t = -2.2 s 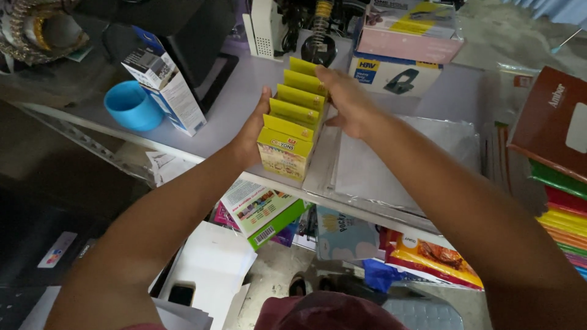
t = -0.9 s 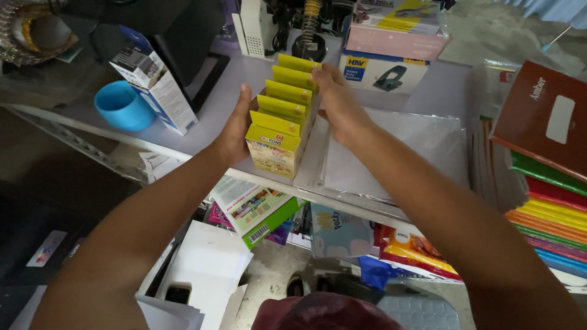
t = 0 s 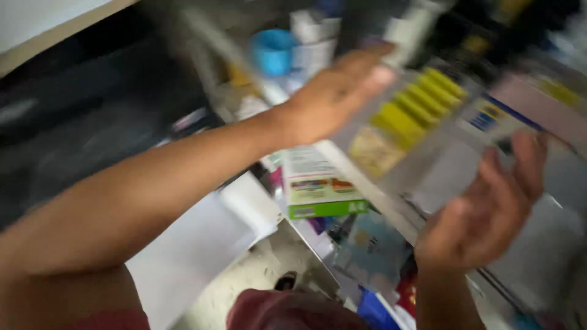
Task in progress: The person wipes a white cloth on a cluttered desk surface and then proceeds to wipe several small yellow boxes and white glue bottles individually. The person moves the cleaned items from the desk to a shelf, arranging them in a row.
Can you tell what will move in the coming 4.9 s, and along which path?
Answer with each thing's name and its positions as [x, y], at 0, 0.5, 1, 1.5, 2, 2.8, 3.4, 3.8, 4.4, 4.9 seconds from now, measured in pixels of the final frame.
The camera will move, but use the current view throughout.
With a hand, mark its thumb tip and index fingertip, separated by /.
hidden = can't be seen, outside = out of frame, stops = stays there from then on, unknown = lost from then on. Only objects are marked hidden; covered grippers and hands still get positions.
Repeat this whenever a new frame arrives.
row of yellow crayon boxes: [406, 121] [406, 121] [406, 121] [406, 121] [406, 121] [406, 121] [406, 121] [406, 121] [455, 107] [496, 86]
bunch of yellow crayon boxes: hidden outside outside outside outside outside outside [393, 179] [425, 135] [452, 108]
left hand: [382, 77]/[389, 46] outside/[135, 327] outside outside outside outside outside/[296, 282] [353, 190]/[368, 164] [379, 149]/[395, 135] [412, 121]/[425, 114]
right hand: [462, 199]/[484, 165] outside [77, 327]/[89, 323] outside outside outside/[121, 317] outside/[342, 295] [368, 195]/[402, 147] [478, 78]/[473, 78] [501, 65]/[516, 58]

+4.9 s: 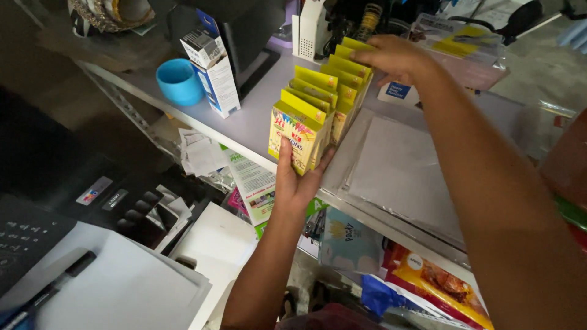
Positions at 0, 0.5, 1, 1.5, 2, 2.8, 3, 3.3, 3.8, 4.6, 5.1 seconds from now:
row of yellow crayon boxes: [349, 81] [355, 62] [355, 62] [355, 62] [340, 81] [334, 87] [334, 87] [334, 87] [334, 87] [334, 87] hidden
bunch of yellow crayon boxes: [303, 121] [302, 139] [301, 143] [317, 145] [315, 139] [310, 145] [310, 145] [306, 143] [306, 141] [337, 164] hidden
left hand: [282, 140]/[298, 126] [282, 156]/[299, 133] [296, 158]/[271, 131] [312, 162]/[300, 124] [270, 117]/[302, 120] [252, 128]/[268, 105] [246, 150]/[249, 118] [271, 155]/[277, 125] [276, 156]/[281, 129] [316, 260]/[307, 233] outside
right hand: [350, 57]/[365, 45] [309, 139]/[302, 83] [312, 158]/[294, 105] [322, 114]/[327, 94] [346, 55]/[358, 48] [356, 42]/[365, 35] [367, 109]/[380, 75] [335, 204]/[331, 170] [333, 184]/[339, 167] [312, 324]/[310, 314] outside

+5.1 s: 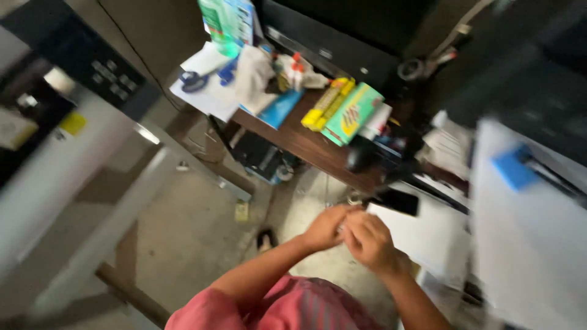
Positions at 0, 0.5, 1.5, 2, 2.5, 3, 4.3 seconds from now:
white cloth: [252, 78] [252, 78] [262, 89] [267, 82] [236, 81] [250, 72] [283, 101]
white glue bottle: hidden [202, 102] [219, 98] [228, 97] [245, 90] [250, 90] [246, 138]
left hand: [352, 233]/[357, 210] [191, 157]/[180, 147] [235, 106]/[231, 95] [230, 100]/[225, 88] [240, 104]/[239, 92] [241, 94]/[244, 95] [257, 160]/[254, 128]
right hand: [347, 228]/[350, 225] [225, 133]/[225, 128] [285, 87]/[279, 86] [282, 102]/[287, 95] [263, 80]/[258, 80] [258, 75]/[263, 73] [305, 85]/[296, 89]

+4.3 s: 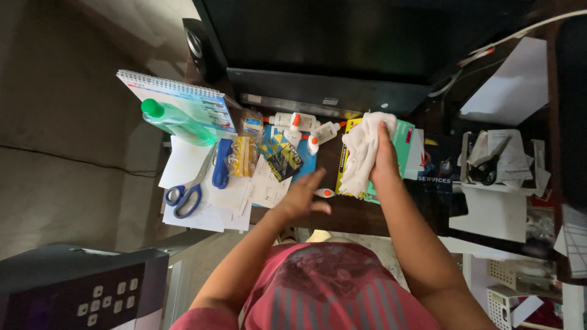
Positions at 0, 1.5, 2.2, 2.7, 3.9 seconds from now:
white cloth: [363, 151] [357, 139] [379, 145] [377, 145] [327, 149]
white glue bottle: [313, 145] [337, 157] [323, 176] stops
left hand: [325, 206]/[324, 171] [335, 153]/[338, 135] [313, 158]/[323, 143] [316, 139]/[315, 126] [309, 147]/[320, 143]
right hand: [384, 124]/[369, 122] [359, 105]/[349, 115] [404, 114]/[390, 111] [400, 118]/[384, 115] [318, 130]/[325, 114]

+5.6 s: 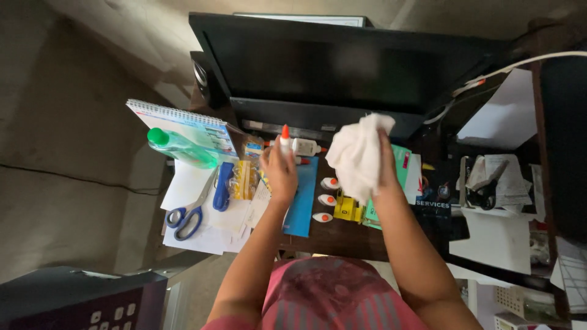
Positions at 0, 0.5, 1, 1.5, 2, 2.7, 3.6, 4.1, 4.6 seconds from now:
white cloth: [358, 156] [318, 147] [328, 137] [357, 152] [395, 167] [387, 149] [313, 140] [354, 129] [395, 153]
white glue bottle: [285, 147] [304, 147] [309, 143] [299, 131] [326, 164] [327, 154] stops
white glue bottle: [308, 148] [308, 148] [308, 148] [308, 148] [308, 148] [304, 134] [319, 142] [329, 148] [321, 132]
left hand: [295, 152]/[281, 137] [297, 151]/[294, 145] [320, 157]/[297, 147] [303, 139]/[298, 130] [324, 168]/[324, 157] [304, 144]/[304, 138] [305, 145]/[313, 145] [317, 145]/[322, 147] [321, 138]/[314, 129]
right hand: [378, 125]/[353, 128] [314, 112]/[307, 118] [319, 101]/[309, 110] [329, 117]/[307, 127] [368, 130]/[350, 137] [394, 117]/[380, 133] [303, 117]/[296, 113] [357, 93]/[342, 98] [418, 148]/[389, 139]

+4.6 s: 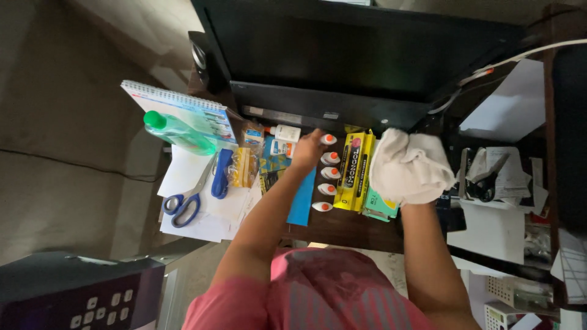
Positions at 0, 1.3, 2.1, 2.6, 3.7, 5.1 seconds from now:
white cloth: [410, 168] [321, 148] [331, 147] [345, 136] [383, 146] [351, 129]
white glue bottle: [327, 139] hidden hidden hidden [338, 133] [338, 133]
white glue bottle: [283, 148] [300, 136] [318, 122] [329, 146] [345, 140] [345, 140]
white glue bottle: [286, 133] [286, 133] [286, 133] [286, 133] [291, 127] [334, 151]
left hand: [326, 144]/[319, 136] [308, 140]/[311, 131] [315, 162]/[312, 125] [327, 165]/[332, 149] [309, 140]/[308, 127] [327, 145]/[337, 157]
right hand: [434, 164]/[404, 153] [322, 129]/[314, 126] [327, 134]/[331, 115] [347, 112]/[343, 112] [408, 119]/[390, 120] [355, 105]/[338, 110]

